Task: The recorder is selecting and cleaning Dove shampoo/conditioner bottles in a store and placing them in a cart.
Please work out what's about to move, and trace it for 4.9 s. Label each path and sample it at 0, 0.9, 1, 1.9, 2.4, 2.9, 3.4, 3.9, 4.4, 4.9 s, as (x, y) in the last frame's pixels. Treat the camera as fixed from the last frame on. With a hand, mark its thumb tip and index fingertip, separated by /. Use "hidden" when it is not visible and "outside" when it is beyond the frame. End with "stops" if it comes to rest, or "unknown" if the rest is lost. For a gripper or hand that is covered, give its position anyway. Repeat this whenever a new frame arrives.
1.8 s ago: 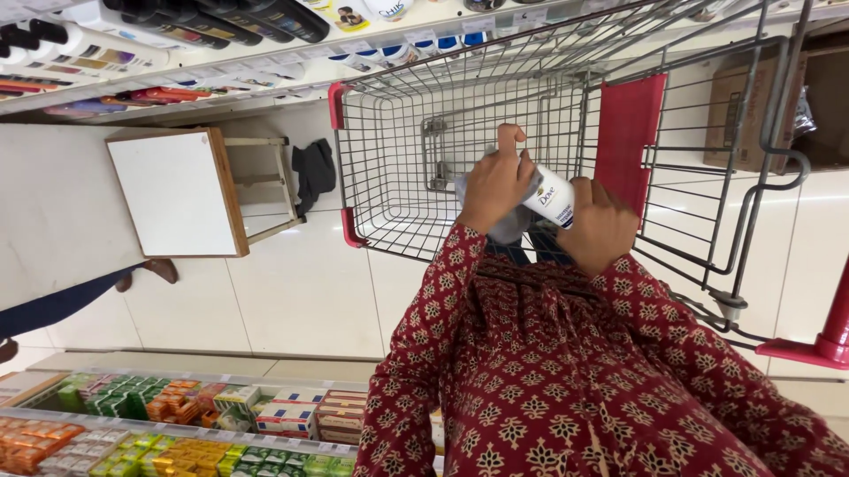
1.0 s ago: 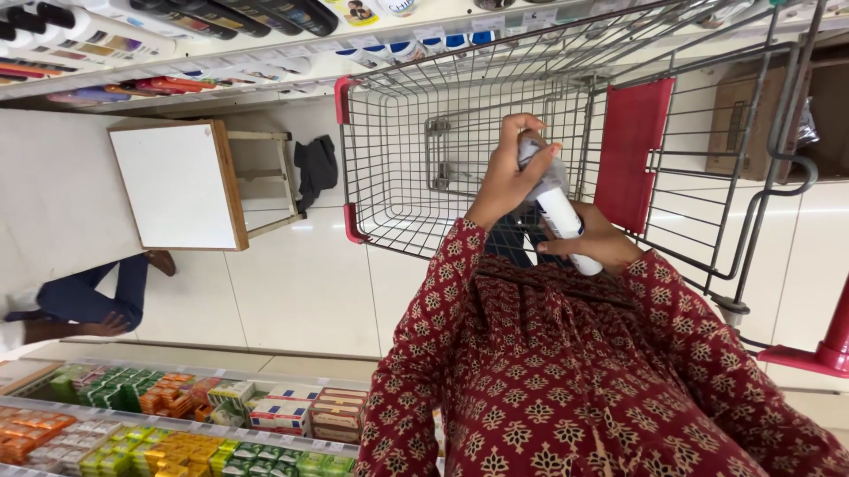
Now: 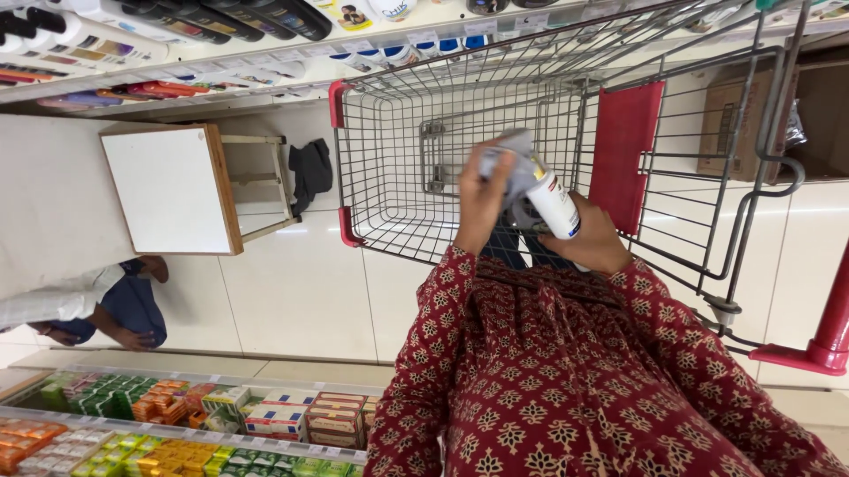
white Dove bottle with gold cap and dark blue label: (552, 203) (558, 190) (560, 190) (546, 216) (559, 180) (588, 167) (594, 168) (607, 157) (621, 82) outside
grey cloth: (515, 166) (519, 152) (521, 149) (562, 156) (506, 190) (551, 206) (545, 204) (552, 210) (570, 216) (570, 216)
left hand: (509, 158)/(512, 145) (543, 186)/(541, 165) (543, 193)/(546, 167) (533, 166)/(534, 146) (568, 184)/(549, 156) (575, 212)/(549, 180) (577, 230)/(557, 203) (549, 221)/(544, 177) (608, 135)/(591, 84) outside
right hand: (539, 243)/(551, 210) (538, 221)/(574, 197) (539, 220)/(577, 199) (544, 215)/(531, 225) (586, 179)/(551, 177) (597, 158)/(566, 162) (629, 143)/(575, 164) (625, 142)/(592, 152) (612, 124)/(625, 80) outside

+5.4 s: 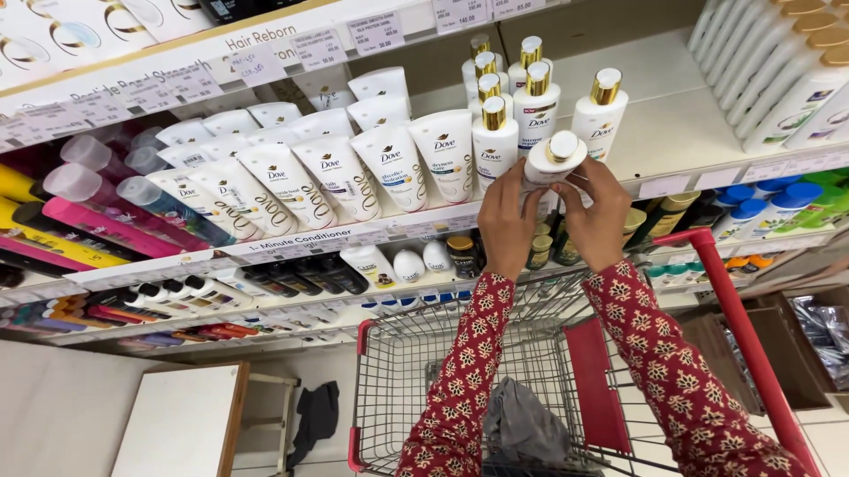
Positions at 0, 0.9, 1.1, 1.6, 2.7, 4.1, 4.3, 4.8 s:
white Dove bottle with gold cap and dark blue label: (552, 162) (537, 151) (536, 144) (536, 121) stops
left hand: (539, 189)/(522, 161) (536, 185)/(511, 166) (536, 185)/(513, 166) (491, 119)/(480, 103) (505, 93)/(480, 88) (443, 108)/(443, 105) (440, 110)/(436, 85) (409, 180)/(379, 187)
right hand: (558, 184)/(570, 152) (552, 176)/(565, 141) (550, 173)/(562, 141) (540, 134)/(563, 105) (525, 94)/(531, 82) (473, 108)/(471, 96) (472, 107)/(471, 95) (439, 109)/(444, 72)

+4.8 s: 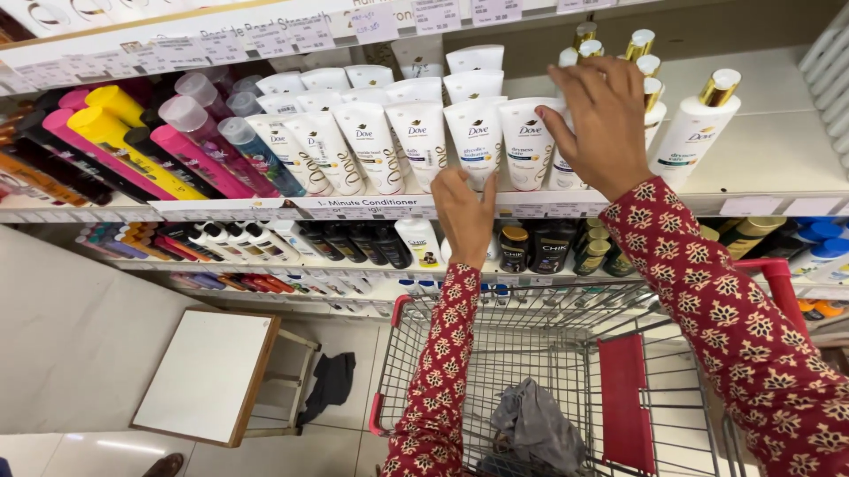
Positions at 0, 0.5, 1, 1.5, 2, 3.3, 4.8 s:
white Dove bottle with gold cap and teal label: (695, 131) (695, 131) (695, 131) (695, 131) (730, 147) (723, 144) (718, 144)
left hand: (495, 175)/(465, 177) (499, 176)/(457, 169) (498, 178)/(458, 173) (562, 192)/(533, 195) (560, 191)/(526, 193) (694, 95)/(655, 102) (691, 101)/(651, 96)
right hand: (548, 108)/(563, 70) (539, 109)/(539, 112) (537, 107)/(542, 109) (726, 153)/(770, 127) (670, 185)/(745, 142) (675, 188)/(719, 145) (672, 190)/(711, 151)

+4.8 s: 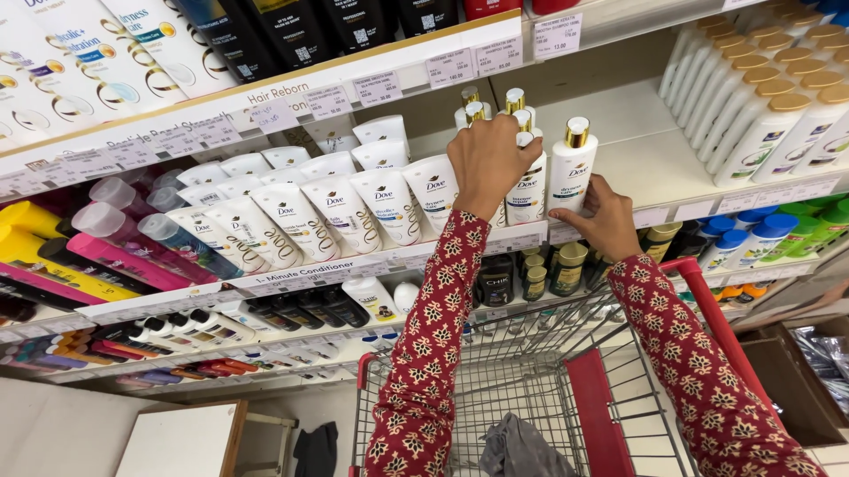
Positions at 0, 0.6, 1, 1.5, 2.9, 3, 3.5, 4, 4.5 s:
wire shopping cart with red trim: (528, 403) (528, 403) (528, 403) (528, 403) (528, 403) (528, 403) (528, 403) (511, 411) (540, 415)
left hand: (540, 142)/(511, 142) (543, 138)/(514, 143) (539, 138)/(511, 141) (529, 156)/(498, 137) (498, 207)/(482, 190) (492, 270)/(483, 258) (401, 460)/(389, 452) outside outside
right hand: (554, 213)/(574, 177) (553, 213)/(573, 178) (553, 212)/(573, 178) (554, 215)/(580, 174) (573, 240)/(611, 209) (586, 274)/(617, 248) (626, 440)/(641, 415) outside outside

